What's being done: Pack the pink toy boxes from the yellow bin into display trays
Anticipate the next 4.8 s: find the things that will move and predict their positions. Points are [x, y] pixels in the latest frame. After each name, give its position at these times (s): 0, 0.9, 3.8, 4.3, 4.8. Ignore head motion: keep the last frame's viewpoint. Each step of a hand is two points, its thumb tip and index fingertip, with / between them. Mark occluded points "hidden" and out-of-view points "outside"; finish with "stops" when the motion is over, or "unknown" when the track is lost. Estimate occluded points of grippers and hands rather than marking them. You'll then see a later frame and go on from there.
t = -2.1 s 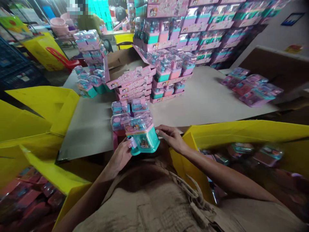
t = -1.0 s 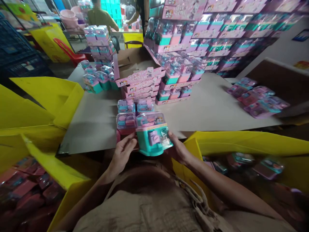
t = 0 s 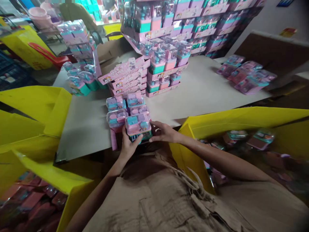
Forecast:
teal toy box with clear lid: [139, 126] [142, 125] [131, 137] [131, 137] [140, 130]
teal toy box with clear lid: hidden hidden [112, 129] [120, 133] [121, 133]
filled pink display tray: [125, 126] [125, 126] [134, 127] [133, 126] [130, 124]
left hand: [141, 134]/[130, 123] [142, 139]/[137, 127] [114, 143]/[113, 141] [114, 147]/[117, 142] [124, 138]/[125, 122]
right hand: [150, 139]/[145, 123] [150, 131]/[147, 117] [122, 135]/[111, 107] [122, 137]/[109, 123] [139, 137]/[132, 122]

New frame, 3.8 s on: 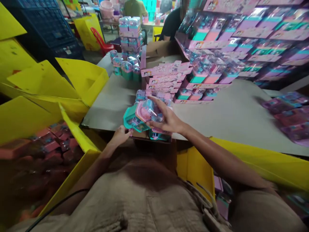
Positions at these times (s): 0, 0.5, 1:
teal toy box with clear lid: [160, 132] [160, 132] [166, 126]
teal toy box with clear lid: [141, 116] [140, 123] [141, 124]
left hand: [130, 130]/[129, 128] [129, 133]/[132, 130] [142, 129]/[149, 116]
right hand: [147, 124]/[147, 97] [140, 128]/[135, 110] [156, 134]/[154, 118]

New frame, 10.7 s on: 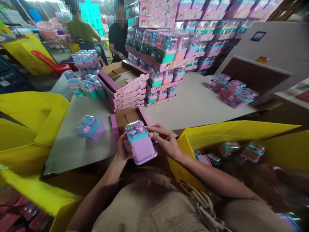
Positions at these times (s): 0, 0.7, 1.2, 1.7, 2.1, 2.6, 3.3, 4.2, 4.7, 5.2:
pink cardboard display tray: [129, 126] [135, 136] [133, 137] [132, 135] [132, 135] [132, 135] [135, 137] [135, 137] [132, 135] [131, 138]
purple toy box with clear lid: [140, 142] [125, 120] [135, 113] [133, 112] [131, 113] [130, 116] [130, 116] [130, 116] [134, 112] [138, 113]
purple toy box with clear lid: [91, 128] [91, 128] [91, 128] [91, 128] [86, 125] [111, 101] [113, 117] [118, 117] stops
left hand: [127, 130]/[134, 133] [121, 115]/[118, 114] [139, 114]/[128, 106] [128, 115]/[115, 102] [90, 126]/[76, 117] [116, 124]/[106, 111] [110, 129]/[113, 127] [110, 129]/[113, 128] [120, 118]/[120, 106] [137, 116]/[138, 102]
right hand: [149, 134]/[146, 128] [144, 116]/[147, 117] [146, 120]/[144, 119] [145, 118]/[150, 113] [135, 117]/[132, 111] [116, 96]/[121, 90] [119, 119]/[112, 109] [118, 122]/[112, 110] [134, 118]/[132, 102] [143, 118]/[147, 118]

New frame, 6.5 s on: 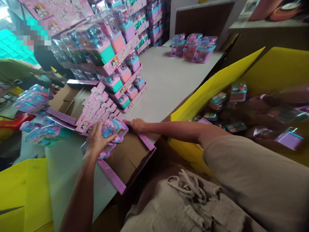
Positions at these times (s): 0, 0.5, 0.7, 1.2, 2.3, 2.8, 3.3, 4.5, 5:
pink cardboard display tray: [126, 156] [125, 156] [125, 156] hidden [127, 164] [126, 164] [126, 164] [126, 164] [125, 168]
purple toy box with clear lid: [118, 130] [116, 131] [115, 131] [117, 132] [117, 134] [117, 134] [117, 136] [114, 134] [120, 141]
purple toy box with clear lid: [102, 146] [100, 148] [99, 148] [98, 149] [94, 145] [93, 145] [91, 147] [95, 148] [93, 152]
left hand: [113, 132]/[105, 121] [114, 133]/[104, 123] [115, 133]/[106, 123] [116, 137]/[108, 125] [119, 141]/[114, 129] [120, 142]/[115, 129] [119, 143]/[114, 130] [103, 143]/[92, 131] [118, 145]/[116, 131]

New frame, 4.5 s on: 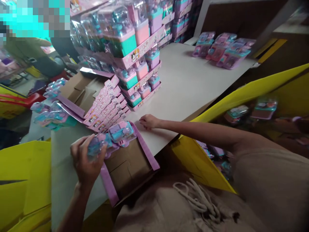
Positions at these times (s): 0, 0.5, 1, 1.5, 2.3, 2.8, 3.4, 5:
purple toy box with clear lid: [122, 133] [125, 140] [125, 152] [123, 152] [123, 152] [126, 150] [125, 141] [119, 129]
left hand: [109, 141]/[100, 127] [123, 144]/[123, 129] [122, 148]/[126, 136] [126, 125]/[127, 127] [126, 124]/[129, 127] [126, 157]/[127, 139] [127, 140]/[127, 127] [99, 160]/[93, 153]
right hand: [138, 122]/[138, 127] [135, 126]/[129, 126] [135, 125]/[133, 122] [130, 129]/[135, 125] [132, 127]/[131, 127] [132, 126]/[131, 125] [132, 125]/[131, 124] [136, 139]/[133, 131]

